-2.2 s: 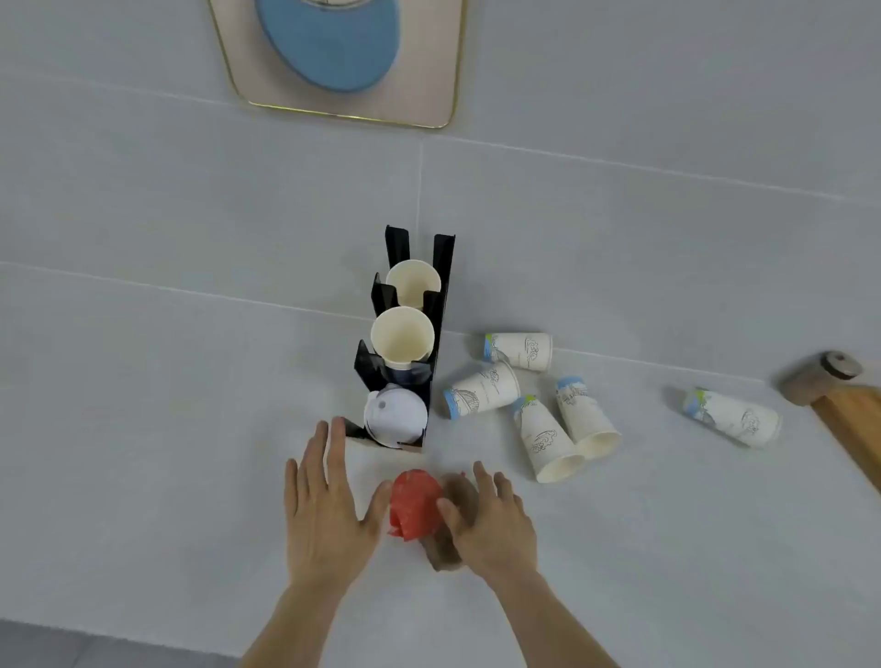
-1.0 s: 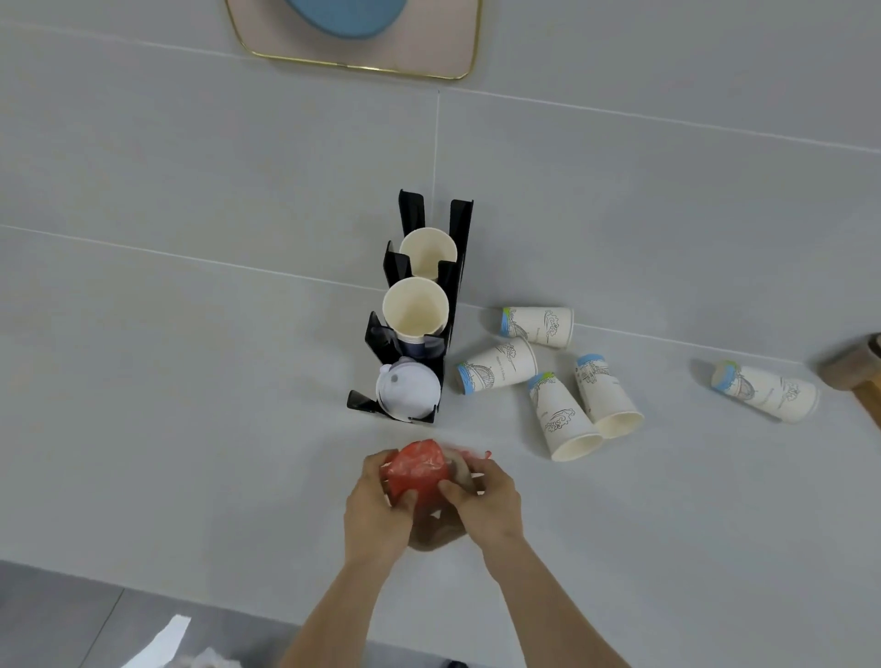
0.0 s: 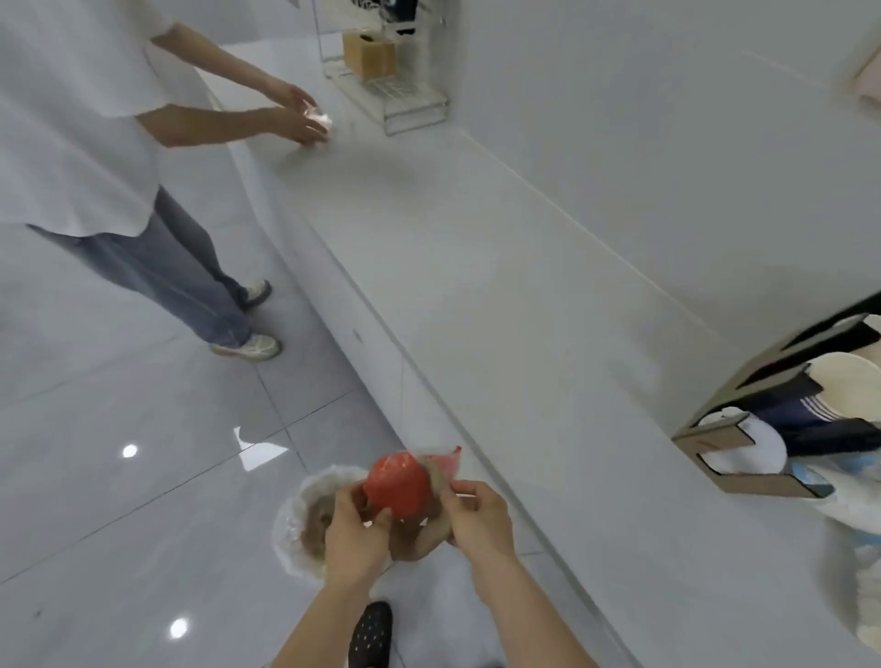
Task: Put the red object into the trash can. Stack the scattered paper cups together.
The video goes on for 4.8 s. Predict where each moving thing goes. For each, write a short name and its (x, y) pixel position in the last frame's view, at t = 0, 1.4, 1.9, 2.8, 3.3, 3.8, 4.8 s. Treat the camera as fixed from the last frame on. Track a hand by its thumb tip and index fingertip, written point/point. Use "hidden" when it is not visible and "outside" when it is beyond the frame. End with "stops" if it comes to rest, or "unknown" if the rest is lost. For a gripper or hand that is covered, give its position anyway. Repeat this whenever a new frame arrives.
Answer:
left hand: (386, 514)/(373, 489) (527, 353)/(507, 281) outside outside outside outside outside
right hand: (428, 468)/(442, 486) (571, 380)/(629, 338) outside outside outside outside outside

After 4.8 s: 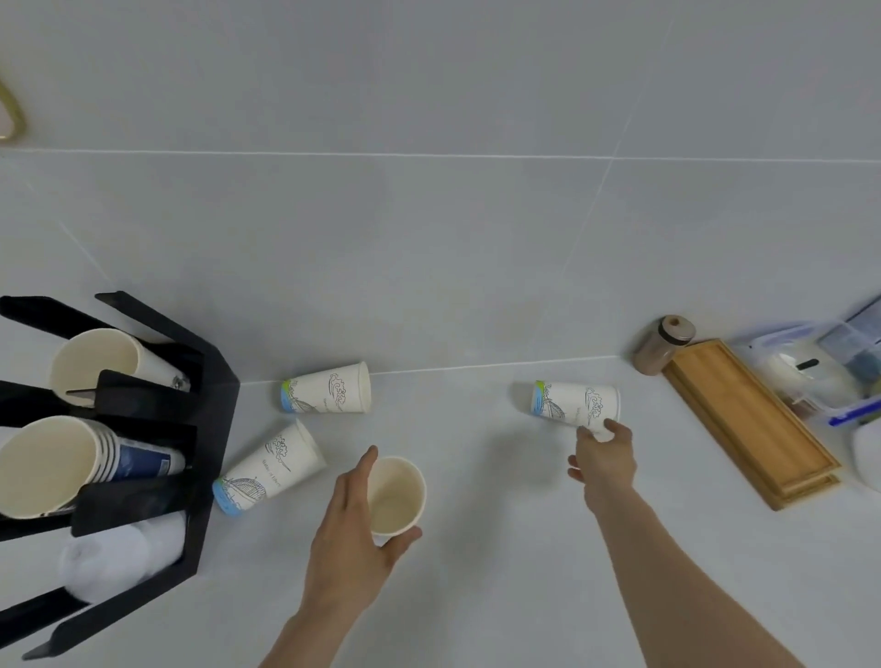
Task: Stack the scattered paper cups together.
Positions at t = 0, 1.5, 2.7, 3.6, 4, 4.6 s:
white printed paper cup: (391, 507) (345, 563) (359, 551) (340, 505) (339, 482) (337, 480)
white printed paper cup: (577, 405) (355, 531) (363, 531) hidden hidden hidden
white printed paper cup: (270, 467) (270, 467) (295, 475) (332, 490) (327, 471) (325, 470)
white printed paper cup: (326, 390) (326, 390) (326, 390) (326, 390) (326, 390) (362, 362)
left hand: (421, 531)/(373, 448) (383, 592)/(302, 478) (332, 527)/(277, 456) (365, 522)/(311, 447) (355, 505)/(305, 431) (355, 502)/(304, 429)
right hand: (584, 433)/(601, 425) (342, 548)/(355, 481) (311, 575)/(358, 478) (383, 456)/(371, 459) (352, 404)/(364, 394) (407, 366)/(391, 378)

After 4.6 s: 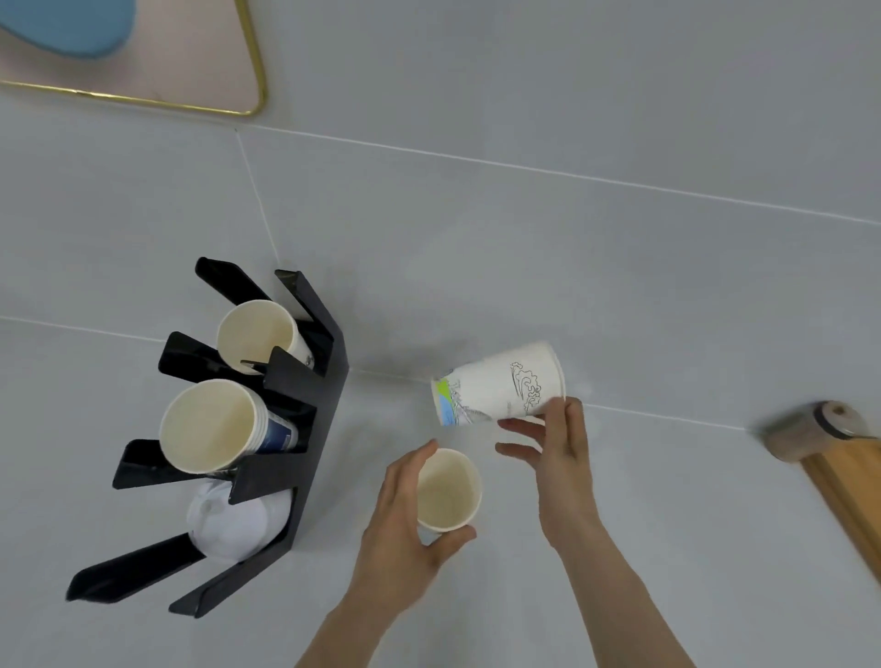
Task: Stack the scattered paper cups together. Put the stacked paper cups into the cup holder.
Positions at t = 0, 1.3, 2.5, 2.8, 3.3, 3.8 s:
white printed paper cup: (445, 499) (442, 532) (147, 299) (191, 332) hidden hidden
white printed paper cup: (500, 386) (443, 495) (148, 229) (195, 282) (236, 324) (240, 325)
left hand: (476, 535)/(435, 444) (416, 488)/(405, 477) (62, 171)/(88, 202) (147, 253)/(152, 263) (201, 310)/(191, 312) (203, 307)/(181, 297)
right hand: (552, 403)/(531, 411) (484, 491)/(476, 470) (191, 205)/(193, 185) (235, 272)/(228, 254) (276, 329)/(273, 315) (266, 313)/(319, 321)

